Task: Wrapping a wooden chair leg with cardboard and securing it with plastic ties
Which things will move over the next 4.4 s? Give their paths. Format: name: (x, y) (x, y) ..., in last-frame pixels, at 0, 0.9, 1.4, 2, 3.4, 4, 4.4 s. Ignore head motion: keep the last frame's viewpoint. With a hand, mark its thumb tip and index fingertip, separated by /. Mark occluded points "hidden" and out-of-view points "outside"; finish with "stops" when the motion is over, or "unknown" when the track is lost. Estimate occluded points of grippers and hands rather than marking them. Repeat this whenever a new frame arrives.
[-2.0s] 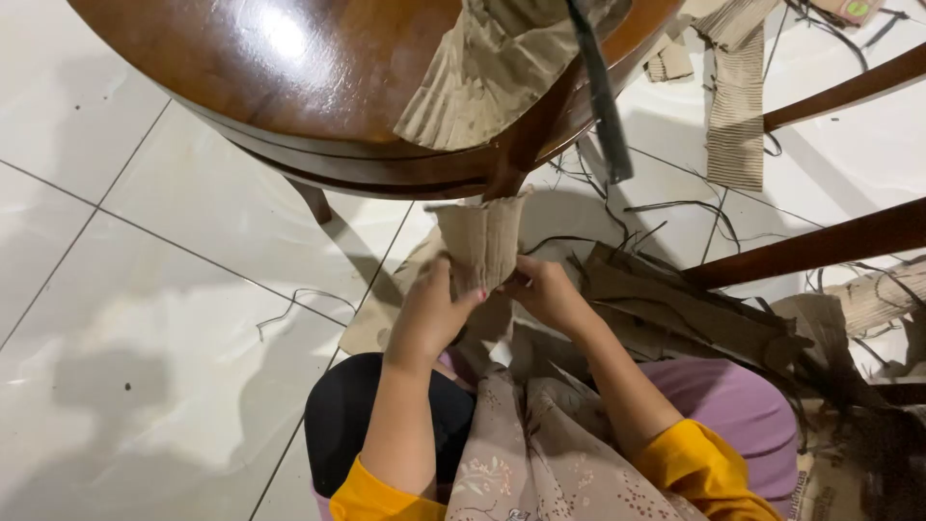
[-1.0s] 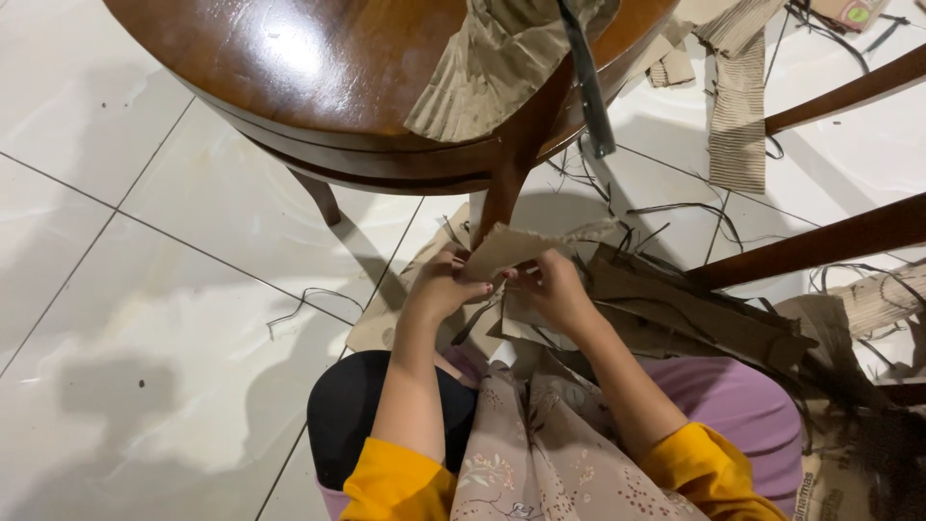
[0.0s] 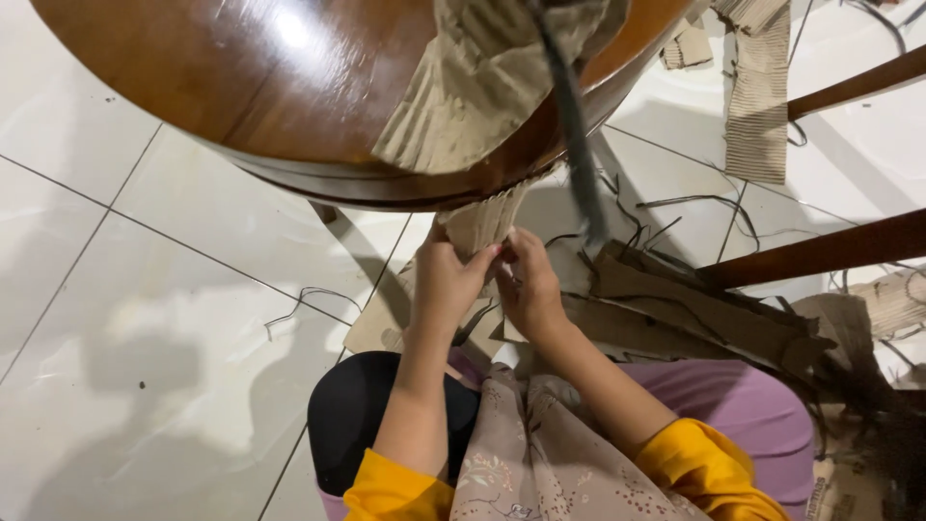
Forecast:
corrugated cardboard piece: (482, 224) (423, 246) (414, 262) (418, 286) (403, 279) (389, 276) (397, 258)
wide black plastic tie: hidden (464, 234) (464, 244) (463, 256) (459, 239) (444, 246) (336, 219)
left hand: (498, 248)/(466, 219) (450, 255)/(430, 228) (431, 268)/(407, 230) (449, 338)/(450, 338) (404, 296)/(392, 247) (397, 244)/(389, 234) (375, 212)/(383, 200)
right hand: (493, 260)/(507, 231) (451, 259)/(448, 255) (457, 259)/(456, 265) (475, 276)/(463, 245) (450, 228)/(448, 219) (415, 239)/(430, 223) (390, 239)/(419, 223)

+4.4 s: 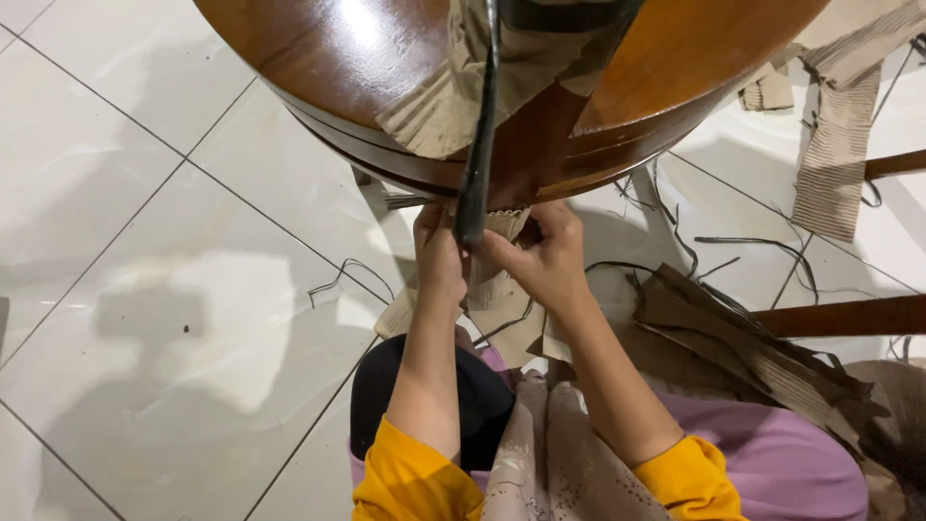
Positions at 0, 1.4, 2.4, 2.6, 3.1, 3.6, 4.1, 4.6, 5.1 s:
wide black plastic tie: (420, 203) (515, 258) (512, 275) (512, 270) (516, 258) (527, 260) (512, 279) (506, 288) (494, 256)
left hand: (450, 203)/(460, 193) (514, 250)/(520, 261) (492, 337)/(503, 337) (502, 254)/(508, 278) (511, 275)/(508, 291) (502, 267)/(509, 262) (476, 274)/(474, 286) (429, 269)/(446, 297) (367, 255)/(386, 274)
right hand: (479, 228)/(508, 218) (542, 283)/(536, 272) (503, 301)/(512, 309) (495, 301)/(511, 305) (524, 261)/(530, 249) (532, 275)/(528, 262) (524, 309)/(528, 310) (527, 340)/(529, 341) (548, 280)/(555, 287)

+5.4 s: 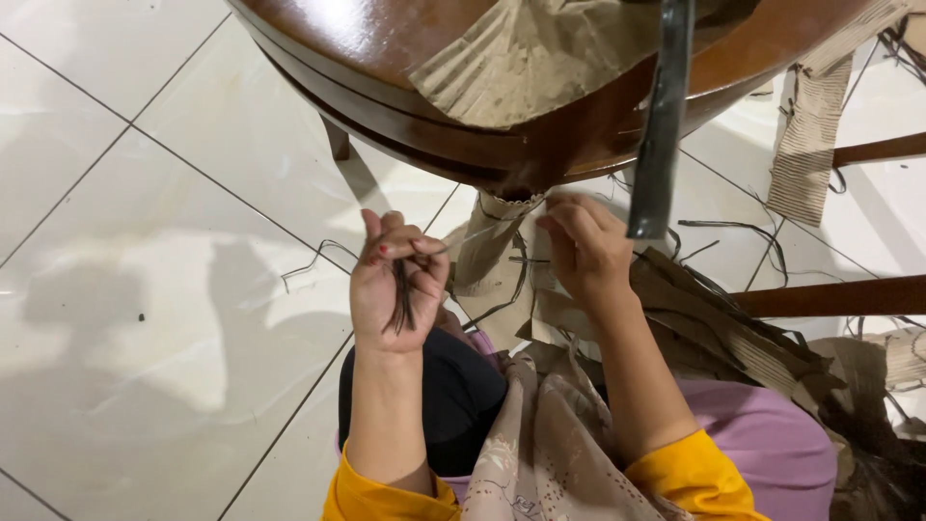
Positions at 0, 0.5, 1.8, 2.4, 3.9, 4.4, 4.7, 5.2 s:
wide black plastic tie: (492, 223) (512, 224) (540, 223) (535, 219) (530, 222) (517, 207) (534, 208) (534, 208)
short black plastic tie: (515, 294) (515, 294) (515, 294) (515, 294) (515, 294) (515, 294) (515, 294) (514, 260)
left hand: (368, 218)/(378, 235) (499, 234)/(505, 237) (529, 239)/(517, 227) (517, 240)/(515, 224) (497, 234)/(496, 227) (431, 224)/(437, 223) (498, 283)/(485, 258) (522, 357)/(511, 325)
right hand: (542, 208)/(540, 223) (541, 198)/(538, 212) (544, 228)/(538, 214) (508, 227)/(519, 214) (524, 241)/(532, 232) (533, 184)/(546, 183) (563, 268)/(579, 237) (519, 295)/(516, 290)

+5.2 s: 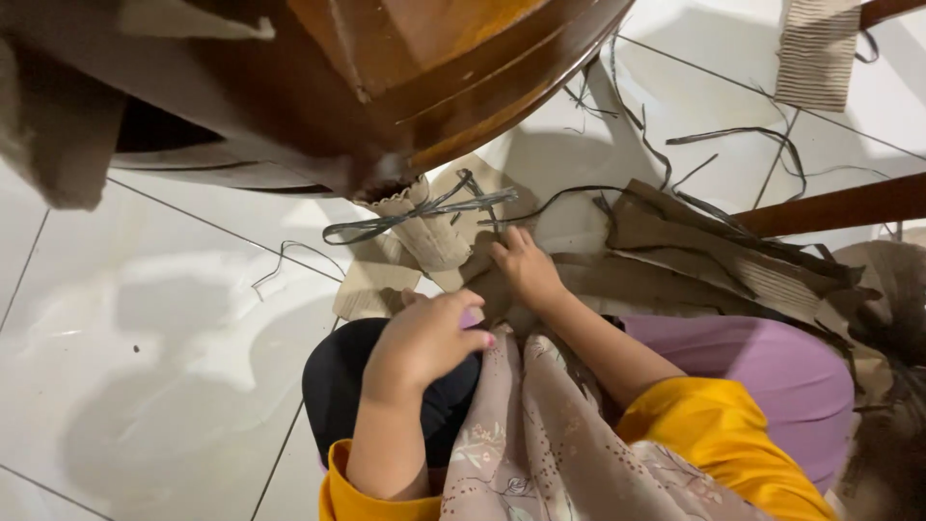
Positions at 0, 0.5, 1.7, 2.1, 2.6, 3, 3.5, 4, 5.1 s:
short black plastic tie: (492, 223) (467, 230) (432, 253) (427, 264) (421, 279) (415, 280) (417, 274) (390, 271) (425, 253)
left hand: (490, 343)/(480, 307) (405, 281)/(402, 263) (398, 261)/(407, 262) (456, 268)/(444, 262) (458, 262)/(450, 251) (460, 274)/(453, 267) (457, 286)/(457, 276) (408, 251)/(419, 258) (443, 243)/(451, 250)
right hand: (501, 261)/(498, 257) (550, 215)/(550, 213) (481, 233)/(481, 225) (483, 287)/(478, 293) (461, 270)/(460, 278) (442, 254)/(448, 250) (449, 262)/(447, 272) (442, 297)/(443, 306) (458, 228)/(463, 233)

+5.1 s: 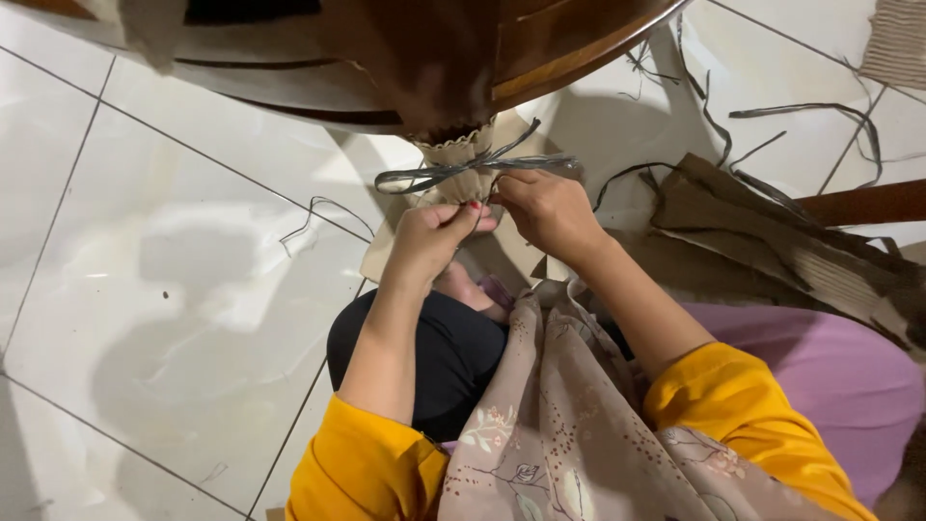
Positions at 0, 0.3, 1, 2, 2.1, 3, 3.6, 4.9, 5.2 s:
left hand: (484, 207)/(491, 215) (493, 206)/(484, 202) (503, 216)/(486, 200) (497, 205)/(482, 203) (497, 207)/(483, 203) (491, 210)/(481, 201) (493, 215)/(484, 207) (495, 219)/(490, 211) (491, 208)/(489, 201)
right hand: (499, 192)/(505, 198) (504, 199)/(510, 200) (487, 259)/(495, 257) (501, 204)/(501, 202) (497, 205)/(498, 204) (491, 226)/(495, 217) (496, 215)/(498, 210) (501, 211)/(510, 196) (487, 217)/(491, 196)

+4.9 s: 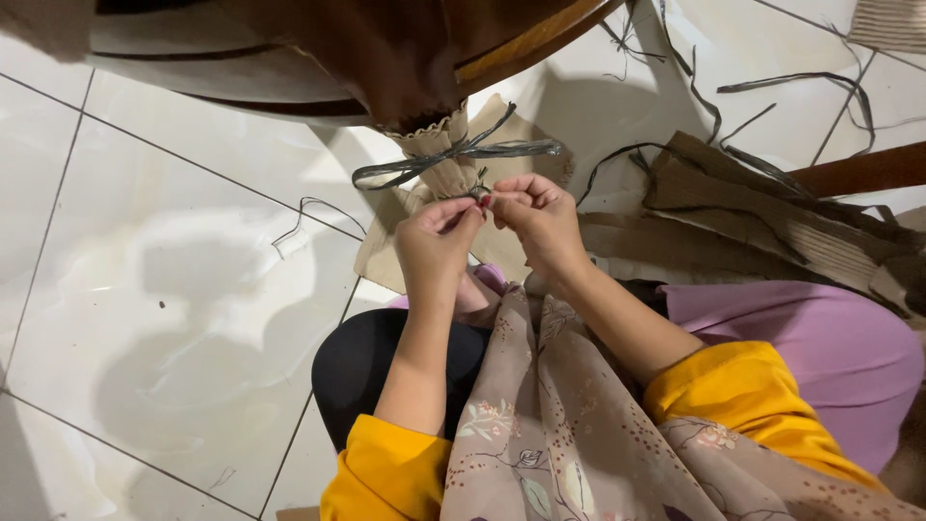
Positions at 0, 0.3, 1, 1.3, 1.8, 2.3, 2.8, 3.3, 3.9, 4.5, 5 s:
long thin black plastic tie: (600, 162) (600, 162) (600, 162) (600, 162) (617, 180) (540, 235) (528, 221) (517, 128) (489, 187) (488, 225) (489, 235)
left hand: (482, 211)/(477, 202) (477, 200)/(475, 193) (457, 208)/(458, 203) (460, 213)/(460, 207) (529, 258)/(530, 238) (470, 239)/(492, 237) (406, 234)/(422, 232) (391, 179)/(399, 152) (441, 221)/(436, 215) (486, 234)/(476, 234) (492, 227)/(480, 231)
right hand: (488, 202)/(496, 187) (473, 209)/(476, 187) (495, 159)/(503, 152) (515, 163)/(528, 163) (583, 197)/(591, 195) (525, 243)/(521, 238) (581, 211)/(578, 203) (534, 123)/(535, 122) (497, 179)/(497, 173) (494, 239)/(498, 228) (486, 263)/(485, 257)

